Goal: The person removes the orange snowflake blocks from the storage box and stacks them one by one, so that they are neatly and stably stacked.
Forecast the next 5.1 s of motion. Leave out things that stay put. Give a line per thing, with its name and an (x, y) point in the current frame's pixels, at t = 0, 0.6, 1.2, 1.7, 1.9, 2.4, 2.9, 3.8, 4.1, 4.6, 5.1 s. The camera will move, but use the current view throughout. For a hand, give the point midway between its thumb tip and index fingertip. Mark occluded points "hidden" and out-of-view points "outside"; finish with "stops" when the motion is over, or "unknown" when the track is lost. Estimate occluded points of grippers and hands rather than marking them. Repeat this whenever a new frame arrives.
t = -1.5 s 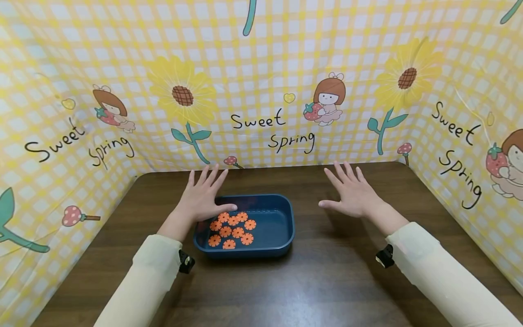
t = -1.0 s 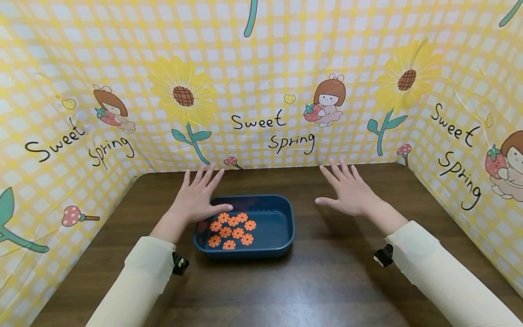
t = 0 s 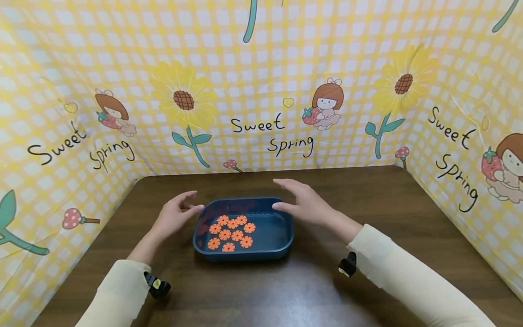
left hand: (193, 197) (195, 208) (195, 212) stops
right hand: (265, 192) (244, 206) (239, 223) (238, 226) (239, 227) (240, 229) (239, 229) (240, 229) (240, 230) (238, 229) (237, 225)

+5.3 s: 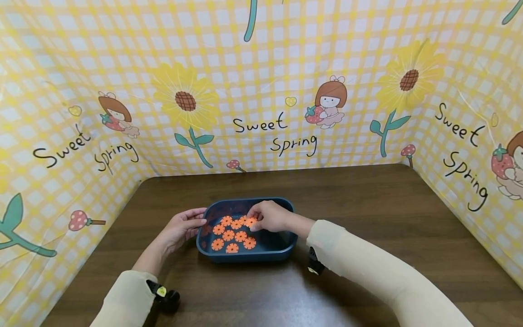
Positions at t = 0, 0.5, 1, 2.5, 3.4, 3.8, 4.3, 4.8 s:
orange snowflake block: (251, 222) (262, 206) (288, 189) (324, 200) (324, 204) stops
right hand: (241, 222) (252, 206) (277, 190) (313, 200) stops

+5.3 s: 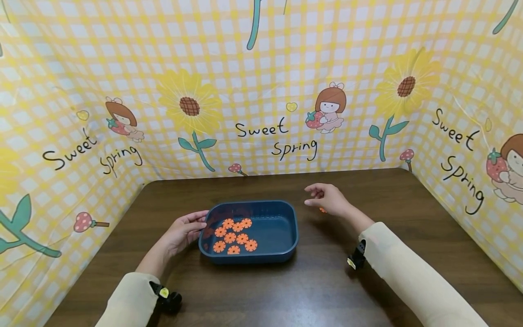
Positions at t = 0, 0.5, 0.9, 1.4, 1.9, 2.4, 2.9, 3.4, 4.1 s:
right hand: (296, 196) (270, 201) (248, 221) (240, 239) (240, 244) (240, 247) (242, 247) (243, 247) (241, 240)

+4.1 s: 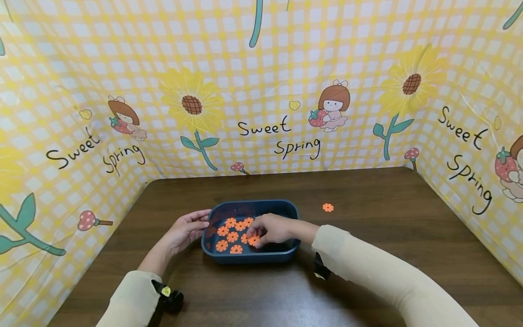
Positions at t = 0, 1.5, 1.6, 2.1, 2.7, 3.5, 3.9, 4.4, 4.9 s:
orange snowflake block: (254, 240) (288, 196) (293, 194) (316, 193) (326, 199) (328, 206) stops
right hand: (244, 240) (276, 197) (281, 195) (304, 193) (315, 199) (315, 205) stops

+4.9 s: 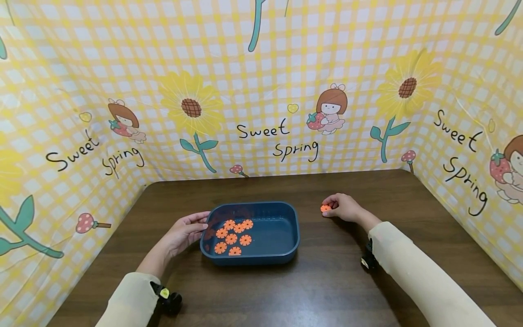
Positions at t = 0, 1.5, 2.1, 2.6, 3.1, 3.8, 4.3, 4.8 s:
right hand: (314, 208) (285, 197) (256, 208) (238, 221) (234, 230) (234, 239) stops

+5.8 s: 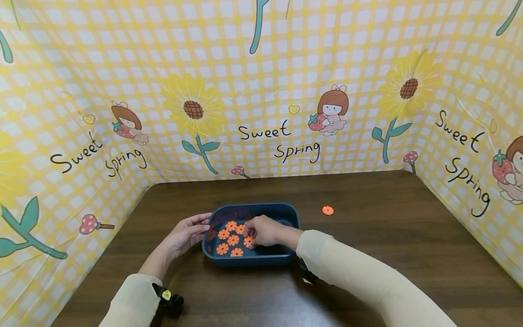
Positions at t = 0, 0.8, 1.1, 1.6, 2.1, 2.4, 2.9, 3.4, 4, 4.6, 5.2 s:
orange snowflake block: (249, 242) (251, 239) (252, 238) (255, 233) (257, 222) (265, 214) (285, 201) (303, 197) (320, 199) (326, 204) (328, 208)
right hand: (238, 241) (239, 239) (241, 237) (242, 232) (246, 221) (255, 211) (275, 199) (294, 197) (310, 200) (316, 203) (319, 207)

